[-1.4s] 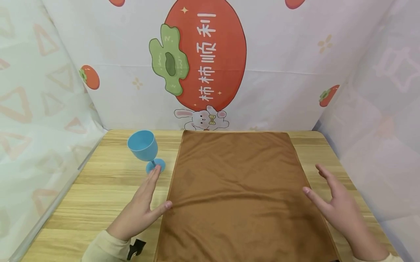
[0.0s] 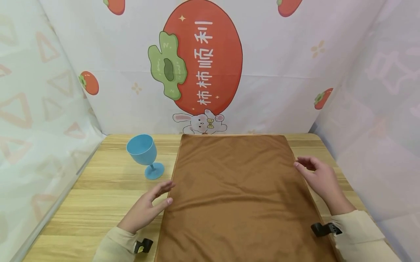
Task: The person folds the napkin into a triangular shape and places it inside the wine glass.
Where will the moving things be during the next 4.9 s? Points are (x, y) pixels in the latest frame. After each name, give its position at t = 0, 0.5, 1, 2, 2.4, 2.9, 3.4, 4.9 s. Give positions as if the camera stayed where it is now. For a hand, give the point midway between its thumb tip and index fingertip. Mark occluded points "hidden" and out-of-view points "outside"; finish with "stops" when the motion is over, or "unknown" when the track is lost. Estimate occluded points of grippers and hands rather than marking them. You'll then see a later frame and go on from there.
left hand: (172, 191) (179, 199) stops
right hand: (298, 162) (297, 159) (296, 154) (295, 152) (294, 151) (291, 154) (292, 155) (290, 143)

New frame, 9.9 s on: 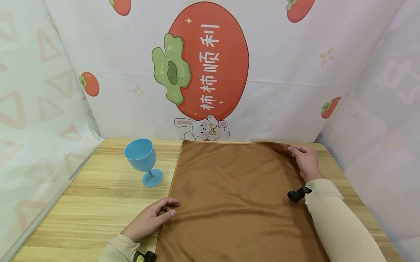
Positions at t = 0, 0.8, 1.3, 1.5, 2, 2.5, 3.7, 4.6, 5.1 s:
right hand: (290, 147) (287, 148) (284, 147) (281, 146) (280, 146) (277, 147) (271, 151) (266, 159) (266, 160)

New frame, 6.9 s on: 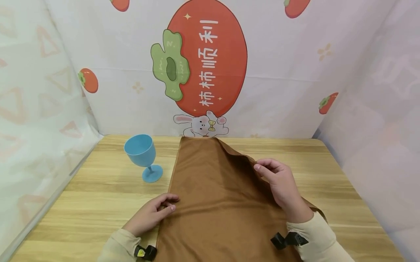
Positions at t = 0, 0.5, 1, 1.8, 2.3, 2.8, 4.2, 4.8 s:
brown cloth napkin: (232, 203) (231, 205) (229, 206) (227, 208) (226, 209) (225, 209) (222, 211) (221, 212)
right hand: (256, 166) (254, 169) (248, 174) (238, 184) (232, 189) (228, 193) (217, 203) (209, 208)

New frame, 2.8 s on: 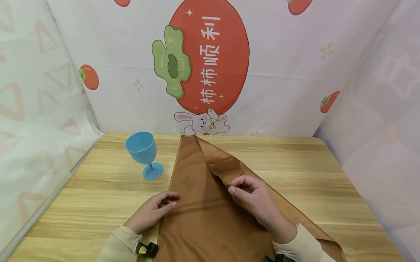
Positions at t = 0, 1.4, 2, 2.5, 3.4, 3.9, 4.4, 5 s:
brown cloth napkin: (227, 207) (224, 209) (223, 210) (221, 211) (219, 214) (218, 215) stops
right hand: (230, 191) (219, 201) (211, 206) (203, 213) (192, 222) (185, 228) (178, 235) (175, 237)

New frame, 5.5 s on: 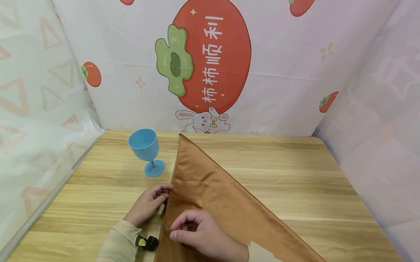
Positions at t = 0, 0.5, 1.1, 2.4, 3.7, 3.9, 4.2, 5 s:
right hand: (171, 235) (166, 242) (161, 251) (160, 254) (190, 238) (197, 236) (206, 236) (239, 232)

